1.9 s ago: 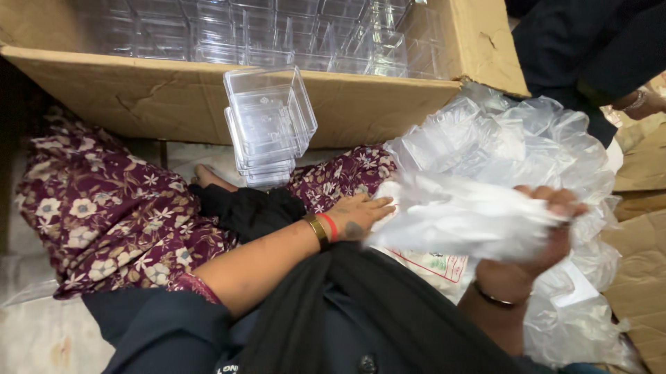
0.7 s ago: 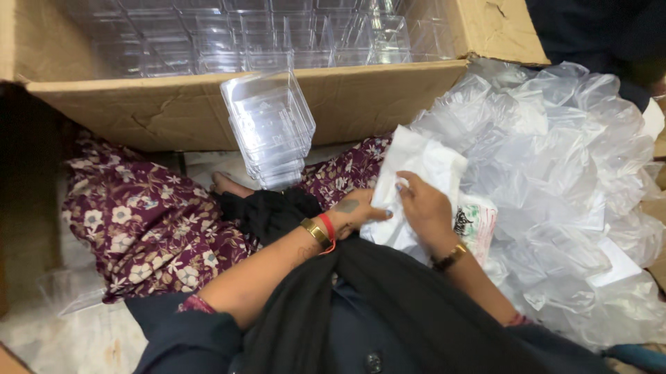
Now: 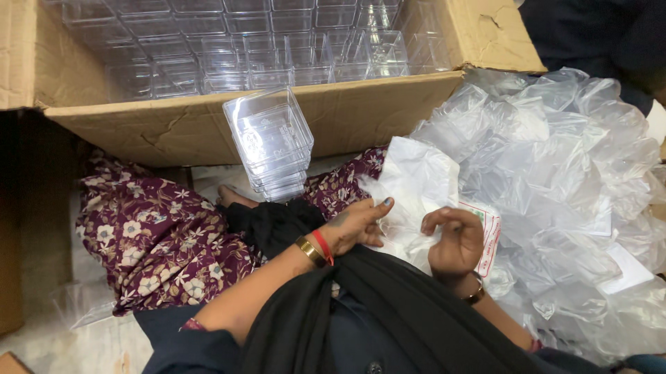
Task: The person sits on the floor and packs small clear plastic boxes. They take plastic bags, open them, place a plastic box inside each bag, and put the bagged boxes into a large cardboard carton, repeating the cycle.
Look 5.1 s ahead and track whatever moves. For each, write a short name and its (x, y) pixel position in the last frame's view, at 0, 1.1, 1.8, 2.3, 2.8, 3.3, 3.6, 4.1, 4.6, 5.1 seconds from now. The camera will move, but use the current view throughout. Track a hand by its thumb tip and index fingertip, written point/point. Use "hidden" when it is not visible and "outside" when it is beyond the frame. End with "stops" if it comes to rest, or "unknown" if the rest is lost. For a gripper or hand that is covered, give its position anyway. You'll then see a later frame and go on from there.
thin clear plastic bag: hidden hidden hidden hidden (415, 206) (373, 228) (370, 238) (334, 228) (306, 157) (309, 165)
small clear plastic box: (268, 127) (268, 127) (268, 127) (268, 127) (268, 127) (268, 127) (268, 127) (268, 127) (268, 127) (274, 140)
left hand: (389, 199)/(389, 213) (379, 193)/(378, 171) (403, 261)/(406, 236) (401, 268)/(403, 241) (395, 222)/(390, 193) (349, 205)/(347, 200) (338, 211)/(341, 211) (265, 215)/(265, 199) (217, 109)/(206, 92) (224, 125)/(210, 94)
right hand: (450, 221)/(443, 214) (423, 196)/(421, 196) (453, 168)/(468, 168) (446, 165)/(441, 163) (434, 185)/(428, 174) (399, 191)/(388, 192) (391, 208)/(383, 212) (363, 208)/(362, 198) (289, 101)/(289, 78) (311, 111)/(306, 101)

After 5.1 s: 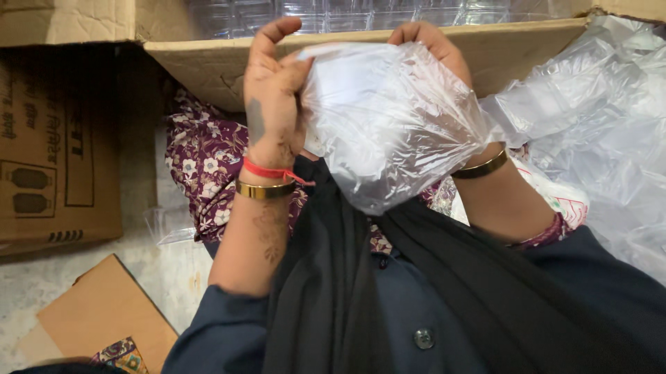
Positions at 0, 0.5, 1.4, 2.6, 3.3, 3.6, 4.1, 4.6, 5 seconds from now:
thin clear plastic bag: (385, 123) (359, 199) (579, 137) hidden hidden hidden hidden hidden hidden
thin clear plastic bag: hidden hidden hidden (426, 196) (340, 57) (353, 108) (365, 102) (392, 195) (620, 152)
small clear plastic box: (354, 91) (365, 189) hidden hidden hidden hidden hidden hidden hidden
small clear plastic box: hidden (352, 92) (352, 92) (352, 92) (352, 92) (350, 95) (357, 103) (397, 197) (618, 158)
left hand: (306, 71)/(294, 36) (294, 127)/(305, 125) (400, 175)/(398, 160) (372, 137)/(385, 145) (310, 78)/(305, 58) (319, 75)/(316, 45) (323, 90)/(321, 74) (350, 145)/(352, 142) (362, 155)/(348, 133)
right hand: (398, 61)/(394, 48) (396, 142)/(387, 116) (594, 124)/(627, 106) (481, 165)/(448, 183) (390, 76)/(385, 53) (393, 78)/(378, 58) (378, 96)/(370, 90) (413, 205)/(416, 167) (583, 160)/(643, 153)

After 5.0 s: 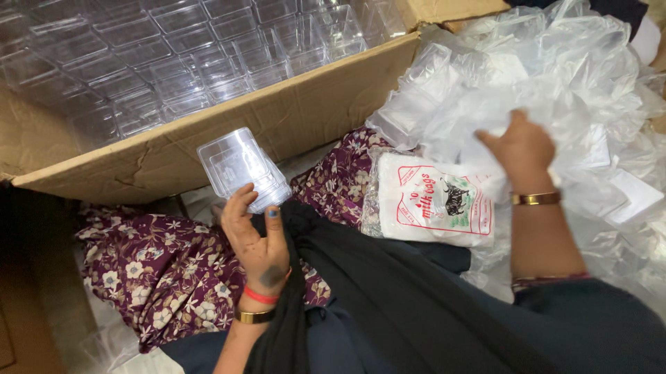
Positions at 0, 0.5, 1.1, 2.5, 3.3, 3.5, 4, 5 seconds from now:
thin clear plastic bag: hidden (353, 186) (334, 221) (325, 228) (298, 191) (264, 172) (263, 193) (306, 217)
small clear plastic box: (235, 162) (235, 162) (235, 162) (235, 162) (235, 162) (235, 162) (235, 169) (286, 207)
left hand: (273, 206)/(251, 192) (356, 211)/(333, 174) (313, 186)/(311, 186) (298, 187)/(308, 189) (223, 164)/(213, 159) (214, 139)/(207, 130) (214, 151)/(201, 134) (250, 177)/(252, 171)
right hand: (476, 135)/(517, 114) (366, 152)/(356, 147) (335, 173)/(332, 178) (316, 200)/(309, 191) (293, 135)/(294, 134) (271, 121)/(264, 112) (273, 133)/(258, 123) (332, 202)/(319, 181)

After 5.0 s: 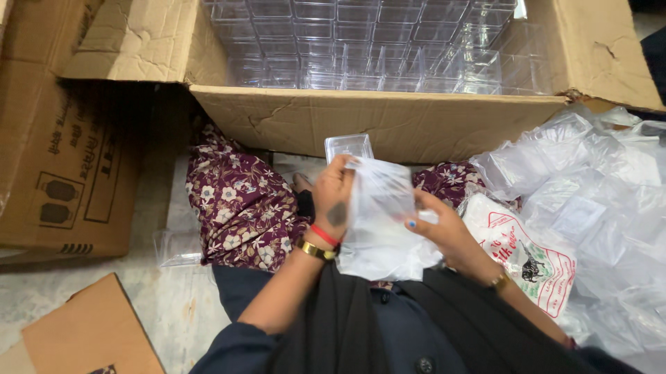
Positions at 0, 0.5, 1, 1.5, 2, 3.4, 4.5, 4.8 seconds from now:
thin clear plastic bag: hidden hidden (489, 222) (414, 232) (405, 237) (346, 185) (355, 217) (469, 211)
small clear plastic box: (349, 153) (349, 153) (349, 153) (349, 153) (349, 153) (346, 163) (364, 216) (486, 231)
left hand: (353, 165)/(356, 161) (366, 202)/(360, 176) (388, 202)/(377, 171) (405, 205)/(403, 204) (395, 202)/(394, 204) (318, 151)/(314, 140) (315, 167)/(318, 164) (343, 210)/(335, 190)

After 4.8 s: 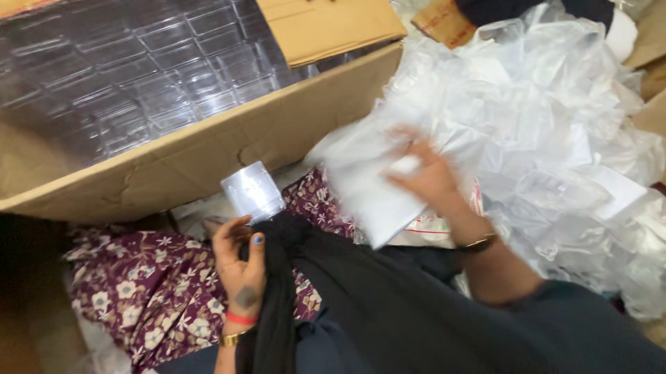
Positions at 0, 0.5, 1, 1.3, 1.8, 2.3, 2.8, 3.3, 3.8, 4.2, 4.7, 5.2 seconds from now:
thin clear plastic bag: (375, 177) (485, 129) hidden hidden hidden hidden hidden hidden hidden hidden hidden hidden
thin clear plastic bag: hidden hidden (398, 169) (335, 218) (340, 202) (290, 181) (357, 174) (325, 186) (318, 225) (325, 241) (317, 210) (224, 203)
left hand: (259, 237)/(241, 222) (257, 238)/(241, 226) (267, 236)/(249, 218) (290, 232)/(276, 173) (278, 201)/(284, 199) (217, 208)/(220, 206) (342, 256)/(355, 243) (349, 251)/(348, 239) (283, 214)/(283, 212) (298, 222)/(297, 223) (224, 226)/(236, 225) (275, 218)/(271, 199)
right hand: (386, 174)/(393, 144) (501, 117)/(519, 92) (398, 160)/(392, 151) (357, 240)/(353, 239) (383, 191)/(373, 189) (396, 178)/(394, 175) (336, 217)/(311, 201) (336, 170)/(327, 164) (329, 224)/(326, 212) (321, 231)/(307, 214) (369, 168)/(377, 162) (329, 202)/(322, 188)

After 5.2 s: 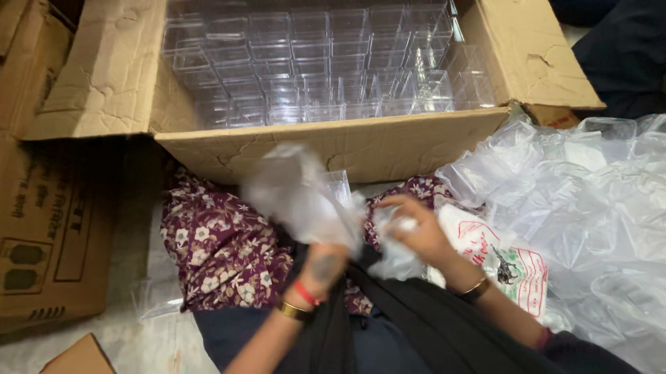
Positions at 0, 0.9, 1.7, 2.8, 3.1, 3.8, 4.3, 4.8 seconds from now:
thin clear plastic bag: (307, 197) (350, 206) (341, 204) (534, 268) (601, 293) hidden hidden hidden
small clear plastic box: (333, 190) hidden (338, 201) (545, 268) hidden hidden hidden hidden
heap of bagged plastic boxes: (578, 223) (578, 223) (578, 223) (578, 223) (578, 223) (607, 191) (614, 170) (621, 147)
left hand: (344, 225)/(347, 208) (311, 193)/(312, 185) (314, 188)/(312, 177) (394, 229)/(384, 197) (434, 206)/(429, 172) (486, 164)/(478, 144) (499, 163)/(487, 140) (508, 170)/(495, 139)
right hand: (395, 230)/(393, 215) (363, 195)/(365, 193) (358, 185)/(353, 175) (553, 274)/(588, 244) (560, 305)/(627, 276) (579, 206)/(601, 182) (545, 153)/(549, 159) (553, 203)/(574, 176)

